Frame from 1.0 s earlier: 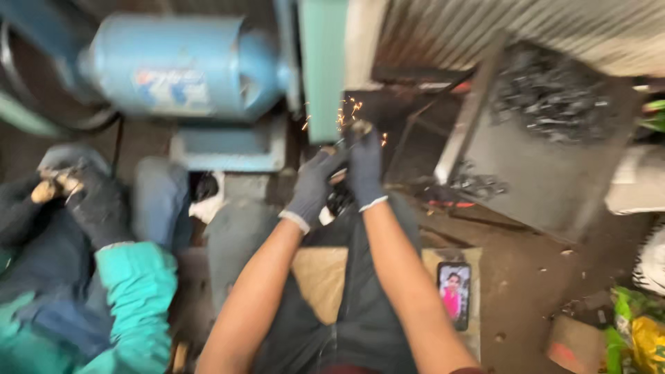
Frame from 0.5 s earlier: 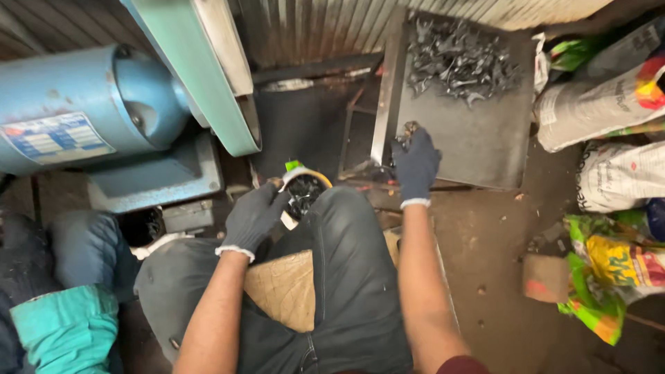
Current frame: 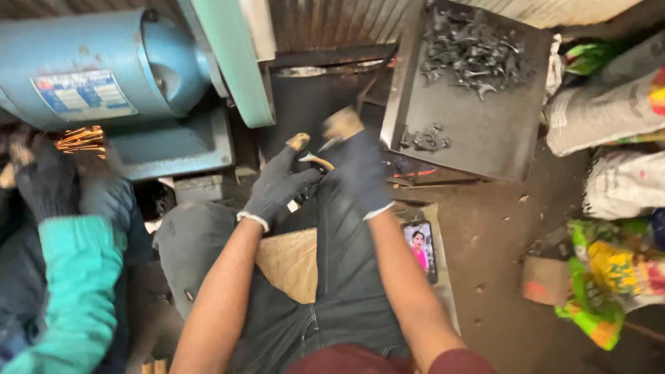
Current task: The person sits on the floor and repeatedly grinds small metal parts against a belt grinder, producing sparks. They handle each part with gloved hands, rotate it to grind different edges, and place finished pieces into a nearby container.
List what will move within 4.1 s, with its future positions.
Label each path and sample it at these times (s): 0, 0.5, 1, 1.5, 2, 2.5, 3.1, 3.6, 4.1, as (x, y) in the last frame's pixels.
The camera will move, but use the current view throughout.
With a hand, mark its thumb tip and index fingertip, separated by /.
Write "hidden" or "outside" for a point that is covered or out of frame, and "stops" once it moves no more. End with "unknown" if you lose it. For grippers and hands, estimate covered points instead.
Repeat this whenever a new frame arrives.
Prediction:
small forked metal part: (330, 142) (290, 155) (261, 139) (306, 141) (274, 136) (284, 147) (271, 141) (279, 129) (268, 148)
left hand: (310, 174)/(301, 164) (285, 171)/(277, 144) (248, 143)/(249, 151) (292, 147)/(291, 153) (272, 135)/(269, 151) (279, 150)/(268, 156) (264, 143)/(265, 155) (278, 137)/(273, 143) (264, 149)/(262, 156)
right hand: (339, 149)/(346, 137) (295, 165)/(292, 158) (266, 146)/(266, 146) (306, 148)/(305, 137) (284, 138)/(280, 136) (289, 155)/(289, 149) (282, 147)/(281, 147) (288, 138)/(284, 141) (280, 148)/(277, 150)

